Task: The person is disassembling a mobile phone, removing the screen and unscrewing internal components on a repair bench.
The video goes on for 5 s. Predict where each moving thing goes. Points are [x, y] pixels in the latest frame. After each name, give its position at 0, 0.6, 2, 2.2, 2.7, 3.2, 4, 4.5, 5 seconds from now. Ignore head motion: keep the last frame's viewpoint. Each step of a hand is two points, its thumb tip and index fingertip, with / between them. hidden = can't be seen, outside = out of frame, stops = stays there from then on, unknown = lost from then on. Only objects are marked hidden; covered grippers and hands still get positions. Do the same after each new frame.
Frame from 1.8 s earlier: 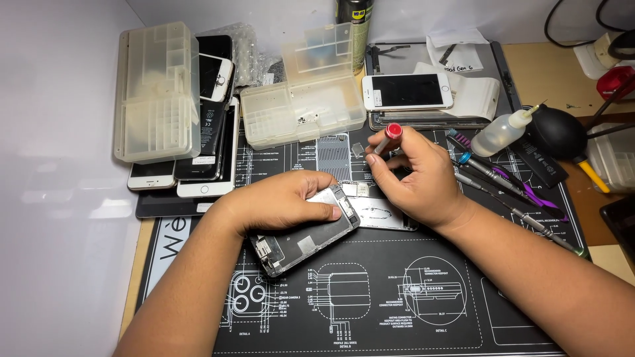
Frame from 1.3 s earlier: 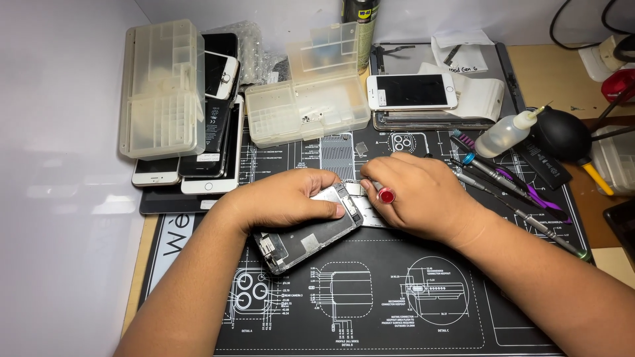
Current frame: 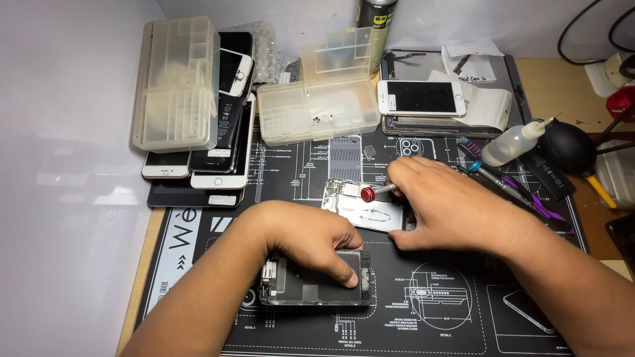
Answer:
detached phone screen assembly: [316, 280] [313, 282] [361, 263] [382, 252] [400, 254] [401, 242] [401, 225] [397, 221] [394, 218]
opened phone body: [363, 207] [326, 196] [310, 183] stops
red-capped precision screwdriver: [380, 190] [363, 192] [456, 191] [491, 189] [484, 116] [442, 149] [479, 164] [458, 176] [451, 170]
left hand: [353, 284]/[346, 280] [348, 284]/[341, 277] [389, 264]/[396, 226] [406, 252]/[412, 217] [402, 279]/[411, 215] [407, 252]/[408, 231] [416, 249]/[412, 219] [415, 253]/[400, 215] [416, 257]/[414, 206]
right hand: [397, 240]/[407, 201] [353, 224]/[373, 202] [436, 183]/[417, 176] [466, 171]/[444, 163] [454, 125]/[461, 112] [423, 166]/[453, 104] [451, 182]/[511, 138] [436, 197]/[479, 152] [430, 192]/[472, 147]

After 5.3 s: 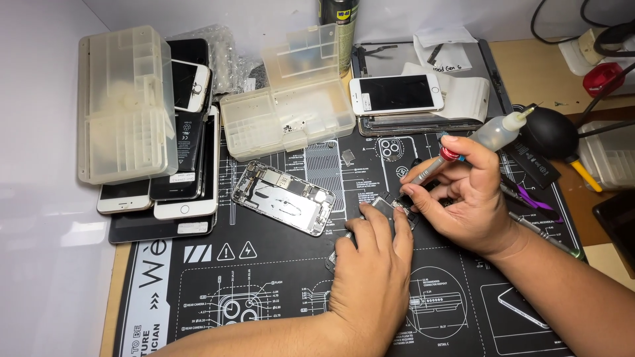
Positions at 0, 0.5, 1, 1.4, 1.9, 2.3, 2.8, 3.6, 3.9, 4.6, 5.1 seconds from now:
red-capped precision screwdriver: [428, 172] [417, 184] [419, 177] [419, 178] [423, 173] [422, 172] [429, 169] [414, 175] [410, 190] [420, 184] [450, 179]
right hand: [409, 196]/[444, 146] [419, 199]/[433, 166] [411, 194]/[431, 153] [399, 203]/[433, 154] [413, 194]/[439, 148] [407, 194]/[437, 146] [415, 186]/[471, 127] [398, 180]/[391, 170] [393, 190]/[381, 181] [399, 187]/[379, 174] [420, 181]/[423, 173]

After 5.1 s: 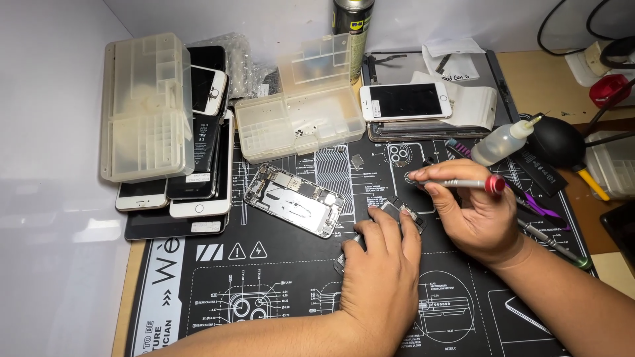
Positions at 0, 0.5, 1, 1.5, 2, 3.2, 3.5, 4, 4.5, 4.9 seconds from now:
red-capped precision screwdriver: [458, 183] [434, 178] [431, 182] [426, 190] [427, 189] [442, 167] [431, 169] [423, 197] [433, 193] [446, 185]
left hand: [412, 268]/[403, 212] [403, 254]/[386, 210] stops
right hand: [429, 185]/[432, 177] [419, 198]/[455, 157] [414, 202]/[451, 162] [411, 209]/[446, 177] [411, 210]/[449, 172] [429, 182]/[459, 130] [417, 180]/[420, 162] [405, 194]/[400, 185] [410, 191]/[397, 181] [422, 181]/[405, 175]

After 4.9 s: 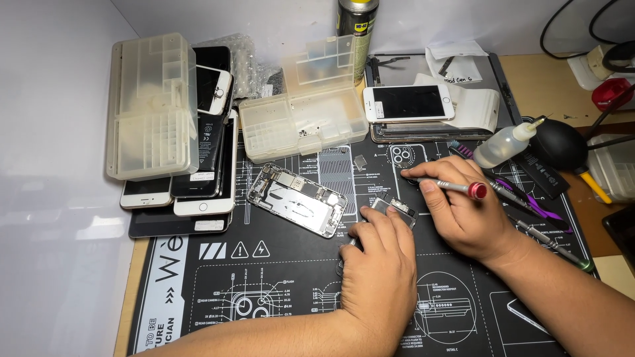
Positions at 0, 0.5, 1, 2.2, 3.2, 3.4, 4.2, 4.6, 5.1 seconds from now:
red-capped precision screwdriver: [449, 185] [421, 217] [425, 221] [412, 221] [457, 180] stops
left hand: [404, 255]/[388, 209] [399, 253]/[383, 211] [401, 252]/[387, 222] [400, 253]/[393, 221] [411, 251]/[390, 198] stops
right hand: [425, 182]/[408, 176] [416, 206]/[412, 207] [407, 218]/[412, 209] [411, 208]/[420, 210] [439, 192]/[410, 204] stops

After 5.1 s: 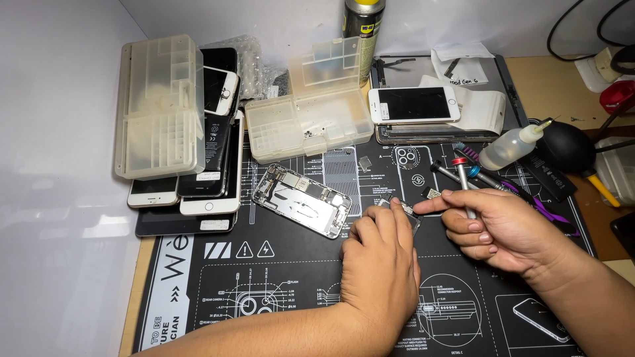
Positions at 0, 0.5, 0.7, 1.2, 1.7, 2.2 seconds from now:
red-capped precision screwdriver: [464, 182] [464, 183] [463, 182] [463, 185] [465, 184] [452, 186]

